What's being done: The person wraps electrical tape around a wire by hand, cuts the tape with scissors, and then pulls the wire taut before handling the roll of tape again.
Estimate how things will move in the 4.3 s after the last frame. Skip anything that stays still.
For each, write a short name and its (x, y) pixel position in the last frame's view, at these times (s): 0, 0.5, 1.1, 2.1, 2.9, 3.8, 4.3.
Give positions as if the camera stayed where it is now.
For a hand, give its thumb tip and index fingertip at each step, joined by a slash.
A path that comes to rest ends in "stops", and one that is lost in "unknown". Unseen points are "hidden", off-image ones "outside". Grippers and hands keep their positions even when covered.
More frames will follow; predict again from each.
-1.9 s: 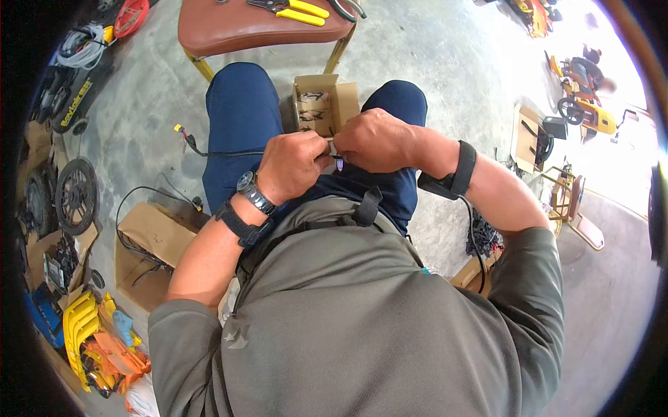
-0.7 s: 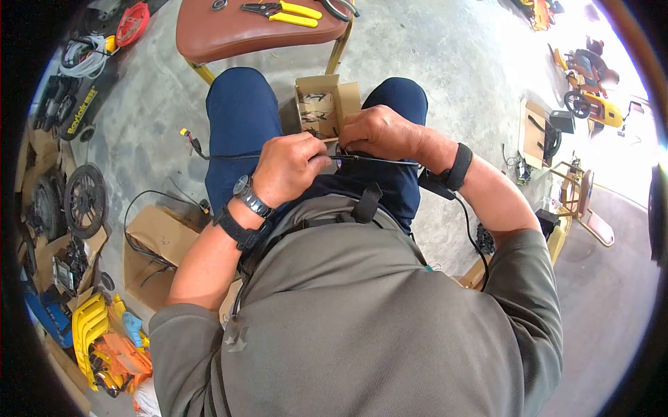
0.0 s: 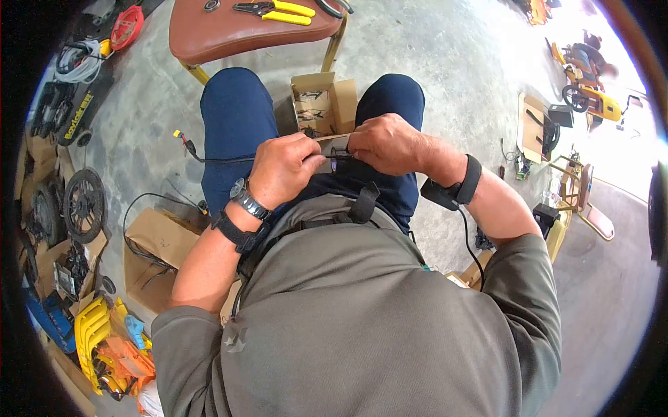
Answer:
black cable with yellow connector: (329, 155) (337, 150) (356, 153) (355, 151) (349, 151) (347, 138) (348, 130)
roll of black electrical tape: (339, 165) (345, 161) (356, 161) (357, 163) (345, 149) (363, 154) (350, 149)
left hand: (321, 159)/(315, 155) (327, 154)/(323, 145) (346, 159)/(356, 148) (345, 156)/(353, 147) (339, 156)/(346, 147) (340, 144)/(340, 139) (343, 127)/(341, 129)
right hand: (361, 154)/(361, 151) (363, 155)/(364, 151) (370, 160)/(367, 151) (368, 159)/(367, 155) (345, 136)/(337, 129) (380, 136)/(375, 132) (361, 158)/(349, 154)

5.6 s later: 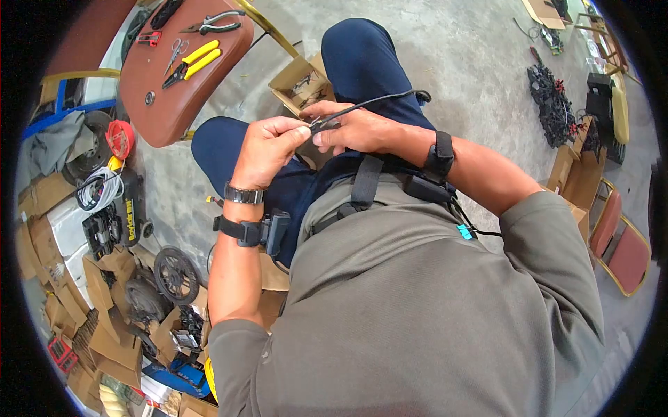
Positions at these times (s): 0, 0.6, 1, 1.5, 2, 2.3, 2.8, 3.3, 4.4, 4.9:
black cable with yellow connector: (316, 125) (314, 127) (311, 132) (306, 137) (305, 138) (308, 141) (298, 139) (294, 129) (304, 142) (299, 142)
roll of black electrical tape: (323, 131) (320, 153) (320, 136) (308, 129) (289, 121) (282, 120) (266, 121) (286, 156) (297, 132) (283, 131)
left hand: (306, 132)/(308, 131) (312, 135)/(309, 129) (311, 138)/(306, 133) (309, 143)/(299, 140) (305, 145)/(298, 146) (307, 149)/(303, 149) (296, 147)/(293, 143) (291, 143)/(294, 132) (303, 150)/(296, 144) (302, 148)/(292, 145)
right hand: (317, 141)/(304, 117) (324, 154)/(322, 158) (328, 104)/(325, 103) (299, 120)/(296, 121) (294, 129)/(279, 116) (287, 128)/(270, 114) (277, 132)/(258, 115) (312, 180)/(292, 171) (308, 116)/(301, 109) (287, 137)/(281, 133)

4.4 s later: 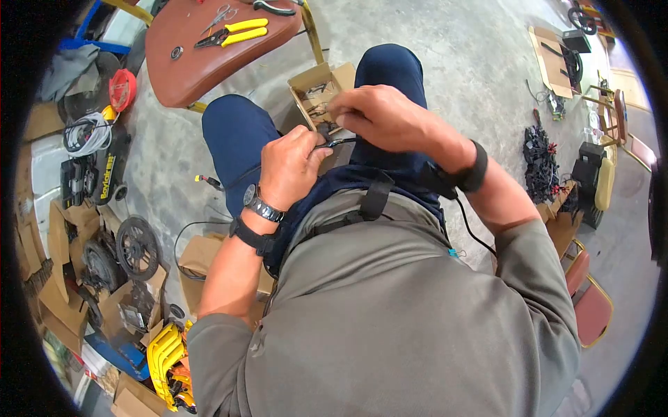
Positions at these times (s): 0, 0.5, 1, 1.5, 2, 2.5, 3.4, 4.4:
black cable with yellow connector: (329, 144) (325, 142) (323, 142) (320, 139) (320, 135) (331, 128) (334, 136) (339, 141)
roll of black electrical tape: (325, 132) (309, 128) (311, 121) (311, 110) (332, 162) (337, 156) (338, 163) (334, 134)
left hand: (326, 151)/(320, 144) (325, 149)/(318, 143) (317, 149)/(313, 147) (314, 146)/(312, 145) (307, 139)/(312, 122) (324, 134)/(328, 118) (330, 140)/(331, 120) (331, 145)/(331, 138)
right hand: (343, 120)/(337, 112) (314, 135)/(305, 129) (317, 129)/(305, 110) (321, 120)/(306, 98) (348, 178)/(319, 146) (346, 128)/(330, 135) (336, 146)/(334, 147) (325, 130)/(330, 137)

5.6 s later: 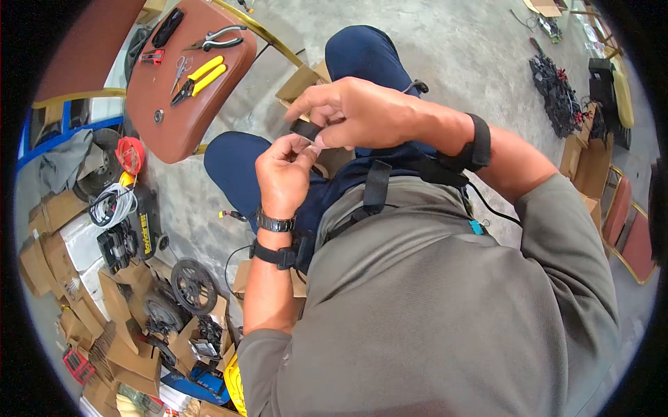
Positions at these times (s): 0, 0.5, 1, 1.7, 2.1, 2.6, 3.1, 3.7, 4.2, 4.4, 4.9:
black cable with yellow connector: (315, 144) (319, 136) (325, 140) (327, 144) (324, 141) (327, 141) (329, 140) (326, 143) (326, 140) (325, 142) (321, 139)
roll of black electrical tape: (305, 129) (335, 156) (346, 156) (346, 138) (339, 142) (337, 148) (339, 145) (316, 131) (306, 120) (306, 122) (336, 147)
left hand: (316, 149)/(312, 147) (313, 146)/(314, 127) (323, 146)/(321, 125) (328, 153)/(327, 136) (327, 148)/(320, 140) (331, 148)/(329, 137) (333, 146)/(328, 130) (328, 150)/(321, 143) (326, 149)/(320, 148) (327, 151)/(321, 151) (319, 149)/(320, 130)
right hand: (325, 143)/(296, 121) (345, 152)/(333, 143) (332, 146)/(328, 151) (332, 150)/(326, 140) (361, 154)/(343, 140) (344, 116)/(336, 113) (344, 115)/(336, 112) (320, 138)/(307, 127) (315, 124)/(296, 106) (320, 128)/(298, 108) (363, 158)/(336, 132)

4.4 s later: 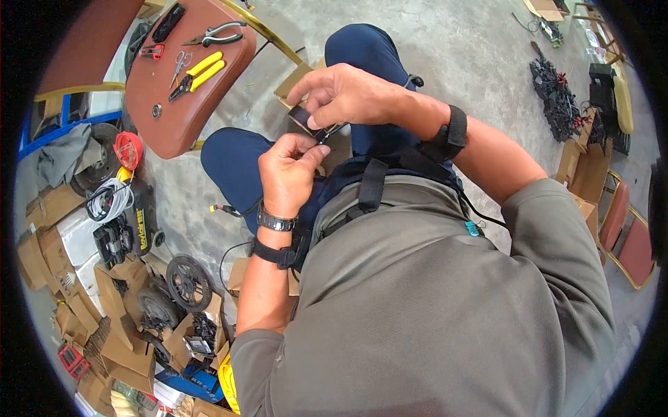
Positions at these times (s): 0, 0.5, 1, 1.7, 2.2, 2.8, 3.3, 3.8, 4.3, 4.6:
roll of black electrical tape: (303, 119) (332, 145) (346, 152) (351, 156) (347, 156) (346, 160) (338, 147) (330, 135) (305, 127) (299, 118)
left hand: (323, 149)/(317, 149) (315, 147)/(317, 128) (320, 147)/(323, 127) (329, 149)/(334, 136) (329, 148)/(327, 127) (326, 157)/(321, 130) (324, 154)/(323, 144) (323, 155)/(319, 151) (321, 155)/(313, 148) (315, 154)/(310, 152)
right hand: (316, 126)/(295, 105) (359, 157)/(332, 130) (340, 128)/(330, 145) (337, 140)/(335, 147) (335, 145)/(329, 149) (332, 151)/(325, 151) (336, 155)/(328, 135) (332, 127)/(327, 117) (305, 134)/(294, 125) (306, 124)/(289, 108)

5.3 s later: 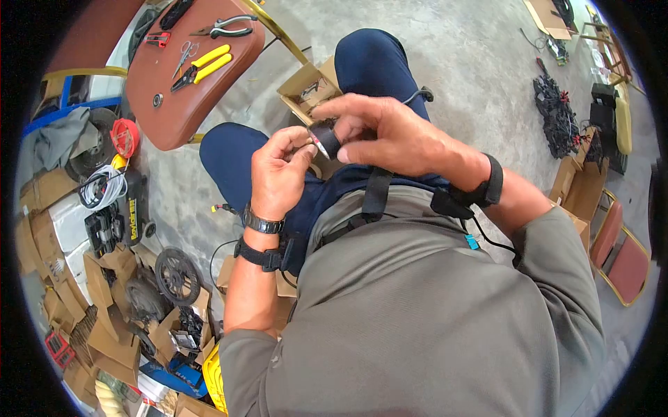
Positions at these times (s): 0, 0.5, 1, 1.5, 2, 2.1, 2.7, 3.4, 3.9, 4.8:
black cable with yellow connector: (313, 145) (318, 140) (329, 142) (336, 150) (332, 147) (324, 146) (327, 150) (318, 152) (315, 150) (318, 145)
roll of black electrical tape: (325, 140) (328, 163) (337, 165) (351, 169) (338, 164) (335, 164) (332, 158) (307, 128) (305, 132) (332, 163)
left hand: (312, 147)/(310, 133) (314, 146)/(313, 124) (328, 149)/(325, 129) (330, 157)/(331, 130) (331, 156)/(326, 133) (326, 153)/(321, 130) (325, 157)/(326, 141) (318, 157)/(307, 147) (316, 156)/(302, 147) (313, 154)/(316, 138)
right hand: (346, 156)/(316, 117) (356, 187)/(341, 169) (337, 148)/(326, 147) (341, 159)/(341, 164) (337, 160)/(334, 154) (346, 172)/(342, 163) (318, 145)/(315, 142) (317, 133)/(301, 117) (322, 140)/(296, 117) (338, 149)/(332, 155)

